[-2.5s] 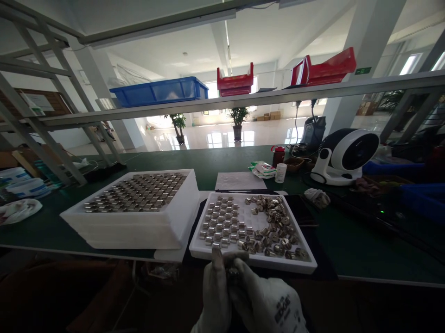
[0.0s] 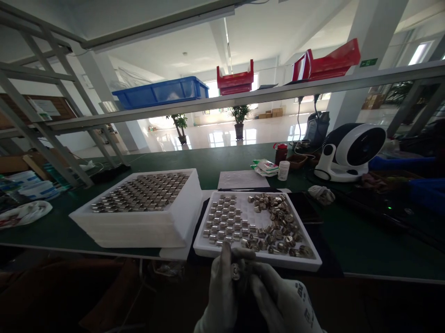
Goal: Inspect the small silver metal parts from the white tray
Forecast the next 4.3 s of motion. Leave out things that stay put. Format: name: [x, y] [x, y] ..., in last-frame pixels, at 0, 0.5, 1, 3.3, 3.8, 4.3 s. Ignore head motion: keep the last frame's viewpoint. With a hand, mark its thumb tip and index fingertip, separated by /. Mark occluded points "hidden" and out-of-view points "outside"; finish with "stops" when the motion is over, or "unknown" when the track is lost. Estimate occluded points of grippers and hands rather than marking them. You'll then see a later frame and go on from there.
small silver metal part: hidden hidden hidden [247, 260] [238, 270] [232, 266]

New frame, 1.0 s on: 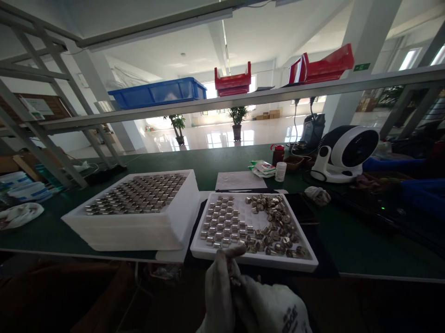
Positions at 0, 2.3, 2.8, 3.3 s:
small silver metal part: hidden [244, 262] [235, 273] [229, 269]
left hand: [228, 264]/[237, 252] [236, 259]/[243, 239] [245, 267]/[248, 259] [227, 257]/[236, 253]

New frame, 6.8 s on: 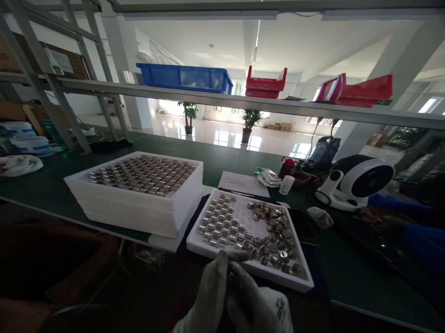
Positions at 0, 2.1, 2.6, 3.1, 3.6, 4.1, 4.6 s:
small silver metal part: hidden [245, 277] [236, 285] [228, 267] [233, 194] [241, 195] hidden
small silver metal part: hidden hidden hidden hidden hidden [276, 247] [252, 275]
left hand: [219, 255]/[238, 256] [235, 257]/[246, 246] [228, 252]/[249, 285] [228, 259]/[235, 254] [235, 197]/[237, 192] [245, 202]/[246, 199] [253, 261]/[258, 254]
right hand: [231, 296]/[225, 270] [244, 295]/[239, 267] unknown

